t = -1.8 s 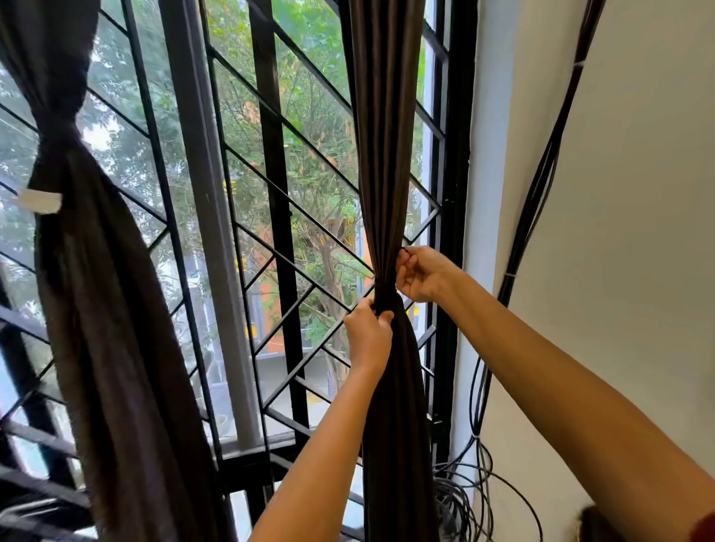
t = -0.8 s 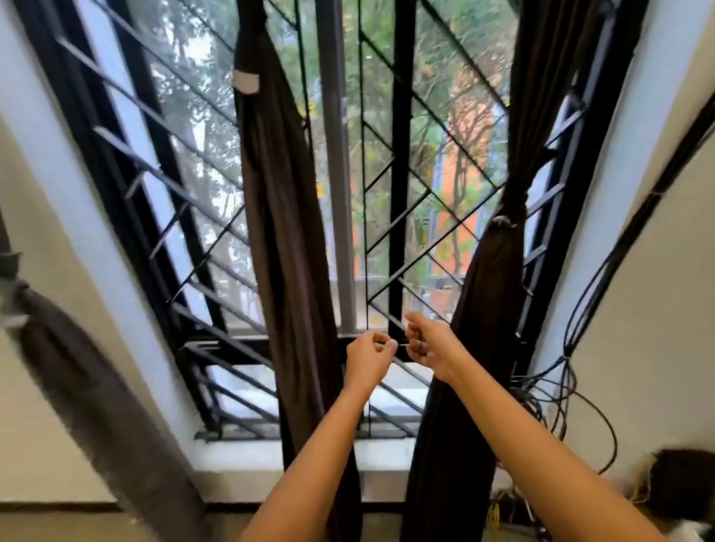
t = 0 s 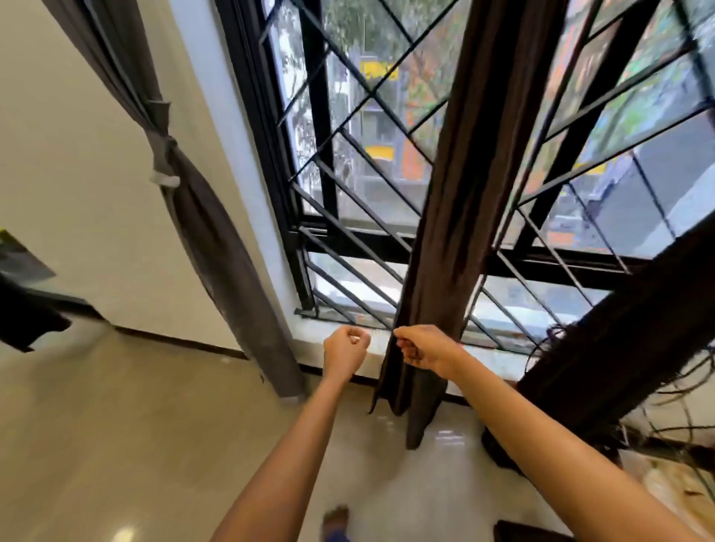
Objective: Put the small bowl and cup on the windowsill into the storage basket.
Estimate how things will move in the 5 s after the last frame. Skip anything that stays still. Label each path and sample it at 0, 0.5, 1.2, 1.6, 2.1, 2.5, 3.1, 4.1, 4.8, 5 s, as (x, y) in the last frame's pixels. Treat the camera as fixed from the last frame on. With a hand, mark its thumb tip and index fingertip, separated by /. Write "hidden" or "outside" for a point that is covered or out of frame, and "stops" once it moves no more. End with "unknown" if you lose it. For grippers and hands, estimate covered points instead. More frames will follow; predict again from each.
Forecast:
clear glass cup: hidden hidden (388, 339) (388, 339) (386, 343) (370, 376) (459, 446) outside outside outside
left hand: (369, 338)/(366, 342) (351, 329)/(350, 336) (383, 343)/(377, 346) (387, 334)/(381, 334) (381, 348)/(379, 345) (361, 376)/(361, 370) (447, 436)/(451, 429) outside outside outside
right hand: (395, 334)/(399, 339) (370, 334)/(369, 336) (399, 346)/(398, 346) (405, 347)/(405, 347) (402, 357)/(402, 357) (389, 399)/(389, 399) (483, 493)/(479, 493) outside outside outside

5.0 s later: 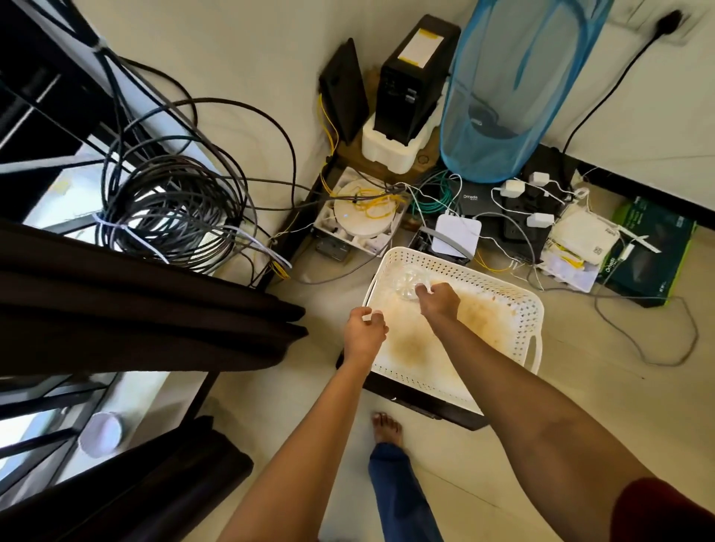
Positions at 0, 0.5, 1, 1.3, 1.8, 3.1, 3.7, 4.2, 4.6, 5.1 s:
small lavender bowl: (101, 434) (101, 434) (101, 434) (101, 434) (108, 433) (235, 399) (407, 329) (465, 305) (450, 299) (453, 299)
left hand: (377, 312)/(372, 312) (216, 394)/(223, 390) (113, 412)/(121, 400) (118, 420)/(118, 412) (97, 446)/(124, 456) (218, 426)/(225, 420) (374, 336)/(366, 337) (410, 334)/(408, 340) (404, 338)/(407, 346) (351, 344)/(356, 355)
right hand: (418, 286)/(426, 293) (274, 371)/(273, 373) (143, 409)/(147, 413) (143, 407)/(149, 409) (140, 403)/(146, 401) (246, 398)/(265, 409) (425, 348)/(429, 344) (472, 326)/(473, 325) (453, 319)/(456, 318) (390, 346)/(384, 355)

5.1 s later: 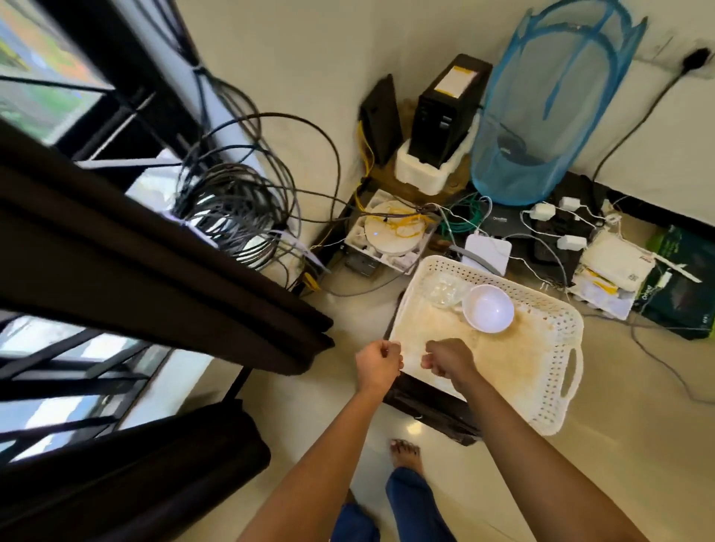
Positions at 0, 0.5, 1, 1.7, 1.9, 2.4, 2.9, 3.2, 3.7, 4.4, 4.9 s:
clear glass cup: (209, 326) (209, 326) (209, 326) (208, 322) (213, 334) (250, 391) (379, 394) (484, 373) (560, 343) (533, 342) (502, 341)
left hand: (394, 343)/(399, 353) (215, 407)/(228, 415) (205, 358)/(214, 366) (214, 328)/(209, 331) (222, 340)/(220, 339) (256, 397)/(254, 392) (378, 398)/(378, 388) (459, 364)/(433, 356) (487, 353)/(489, 356) (423, 344)/(427, 345) (270, 404)/(274, 407)
right hand: (431, 349)/(425, 358) (213, 390)/(200, 392) (226, 337)/(219, 334) (245, 310)/(243, 304) (247, 320)/(246, 313) (268, 369)/(275, 373) (392, 382)/(392, 392) (499, 373)/(491, 387) (566, 357)/(556, 357) (525, 314)/(522, 322) (215, 375)/(216, 377)

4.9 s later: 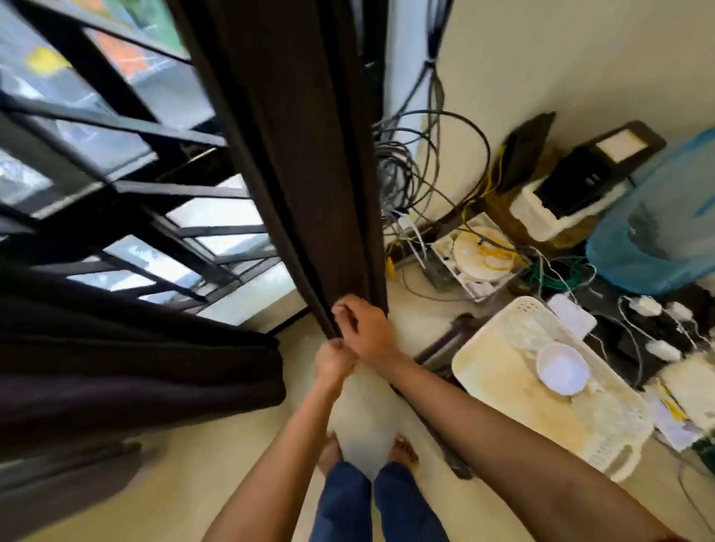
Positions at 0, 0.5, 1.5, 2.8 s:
dark brown curtain: (296, 145) (362, 154) (382, 186) (278, 297)
dark brown curtain with white tag: (123, 358) (123, 358) (123, 358) (132, 272)
left hand: (353, 351)/(357, 354) (272, 333)/(278, 332) (253, 379)/(260, 376) (49, 511)/(57, 509)
right hand: (339, 308)/(334, 309) (315, 267)/(295, 239) (352, 260)/(344, 238) (193, 341)/(182, 293)

